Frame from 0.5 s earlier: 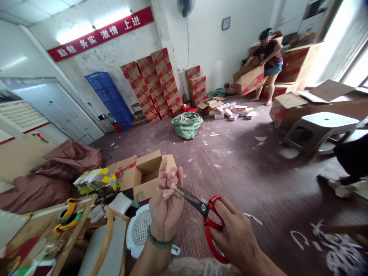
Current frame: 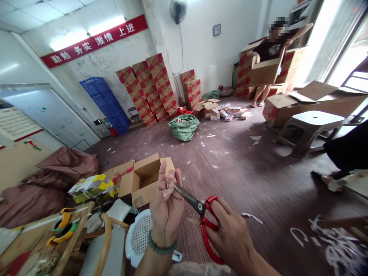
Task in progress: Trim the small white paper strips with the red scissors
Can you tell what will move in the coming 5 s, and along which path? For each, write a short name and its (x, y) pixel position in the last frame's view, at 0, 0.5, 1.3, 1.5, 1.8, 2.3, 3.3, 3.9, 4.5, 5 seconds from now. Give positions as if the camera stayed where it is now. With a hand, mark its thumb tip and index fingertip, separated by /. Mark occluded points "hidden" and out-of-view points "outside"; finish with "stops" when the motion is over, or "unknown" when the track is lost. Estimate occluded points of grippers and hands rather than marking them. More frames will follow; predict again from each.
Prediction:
red-handled scissors: (205, 210) (208, 212) (213, 215) (217, 216) (222, 221) (223, 221) (233, 220) (236, 221) (253, 218) (253, 215)
left hand: (172, 189)/(162, 165) (175, 192)/(165, 169) (175, 196)/(166, 173) (175, 201)/(163, 174) (178, 207)/(163, 172) (183, 209)/(164, 174) (193, 213)/(162, 175) (196, 215)/(166, 175) (198, 214)/(165, 179) (200, 215)/(165, 178)
right hand: (209, 216)/(208, 217) (212, 215)/(213, 220) (215, 213)/(220, 220) (221, 215)/(226, 220) (227, 223)/(232, 225) (227, 218)/(233, 225) (233, 220)/(243, 221) (236, 223)/(245, 220) (257, 212)/(267, 216) (260, 209)/(268, 214)

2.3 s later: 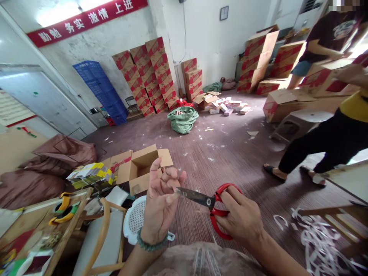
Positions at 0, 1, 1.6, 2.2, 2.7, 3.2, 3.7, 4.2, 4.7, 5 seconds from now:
red-handled scissors: (213, 204) (222, 203) (225, 204) (240, 201) (240, 199) (242, 198) (243, 201) (245, 202) stops
left hand: (176, 191)/(159, 160) (186, 194)/(157, 160) (188, 197)/(161, 161) (190, 195)/(160, 163) (192, 196)/(160, 162) (194, 195)/(163, 161) (201, 199)/(169, 161) (200, 199)/(170, 163) (198, 200)/(168, 162) (199, 201)/(171, 163)
right hand: (217, 201)/(222, 207) (222, 202)/(231, 204) (224, 205)/(233, 203) (244, 196)/(253, 200) (247, 193)/(254, 198) (245, 194)/(256, 198) (250, 194)/(258, 201) (255, 195)/(259, 201) (250, 195)/(256, 202) (249, 198)/(257, 203)

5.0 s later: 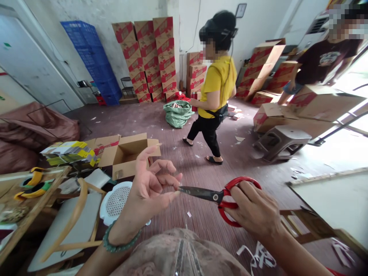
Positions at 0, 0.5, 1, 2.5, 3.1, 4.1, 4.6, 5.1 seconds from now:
red-handled scissors: (220, 198) (229, 194) (221, 203) (230, 203) (232, 208) (239, 205) stops
left hand: (180, 190)/(158, 150) (179, 192)/(155, 153) (169, 186)/(149, 151) (186, 184)/(167, 150) (188, 196)/(163, 156) (190, 198)/(159, 153) (192, 195)/(164, 150) (192, 198)/(166, 152)
right hand: (225, 193)/(231, 198) (226, 191)/(237, 197) (220, 202)/(227, 204) (227, 202)/(233, 199) (231, 208)/(240, 210) (252, 204)/(254, 206) stops

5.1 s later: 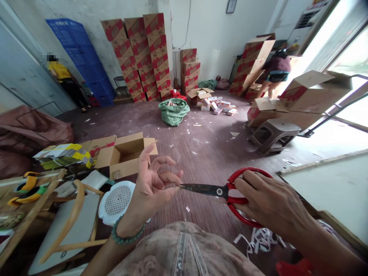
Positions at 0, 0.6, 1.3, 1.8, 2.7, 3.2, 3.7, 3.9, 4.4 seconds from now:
red-handled scissors: (225, 192) (226, 194) (223, 193) (225, 196) (223, 196) (224, 195) (225, 195) (229, 203) (227, 216)
left hand: (181, 186)/(155, 145) (181, 190)/(157, 144) (176, 184)/(163, 144) (181, 187)/(152, 144) (176, 190)/(159, 148) (178, 176)/(165, 148) (177, 182)/(170, 154) (173, 198)/(180, 158) (175, 217)/(194, 172)
right hand: (238, 189)/(240, 193) (236, 192)/(240, 194) (226, 191)/(232, 190) (228, 198)/(237, 195) (231, 199)/(237, 199) unknown

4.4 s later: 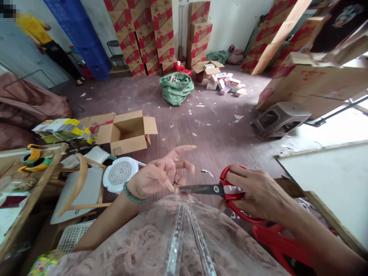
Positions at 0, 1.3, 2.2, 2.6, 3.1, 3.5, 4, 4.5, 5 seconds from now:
red-handled scissors: (221, 190) (225, 187) (223, 187) (224, 183) (230, 180) (231, 183) (231, 183) stops
left hand: (170, 189)/(193, 148) (185, 176)/(187, 139) (182, 164)/(153, 129) (185, 166)/(156, 131) (189, 168)/(163, 129) (191, 170)/(164, 129) (190, 171)/(166, 130) (188, 175)/(164, 133) (191, 177)/(164, 131)
right hand: (226, 188)/(232, 191) (230, 188)/(237, 194) (230, 192)/(233, 196) (230, 184)/(233, 188) (242, 182)/(241, 182) (239, 184)/(243, 187) (237, 184)/(241, 186) (240, 184)/(242, 183) (237, 182)/(238, 182)

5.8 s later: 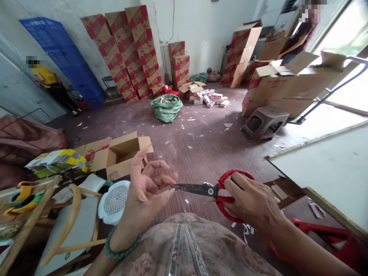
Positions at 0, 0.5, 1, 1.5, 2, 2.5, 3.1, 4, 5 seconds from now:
red-handled scissors: (215, 192) (216, 192) (219, 192) (214, 192) (214, 191) (216, 189) (216, 189) (215, 192) (207, 191)
left hand: (175, 188)/(148, 149) (175, 189)/(150, 149) (168, 184)/(145, 150) (168, 188)/(141, 154) (168, 187)/(140, 155) (171, 186)/(141, 154) (173, 184)/(147, 147) (151, 170)/(151, 142) (162, 178)/(133, 146)
right hand: (224, 187)/(226, 190) (219, 189)/(225, 191) (221, 192)/(225, 193) (219, 192)/(222, 192) (221, 190)/(225, 192) (218, 187)/(228, 188) (220, 185)/(229, 189) (219, 192)/(223, 198) (213, 188)/(216, 189)

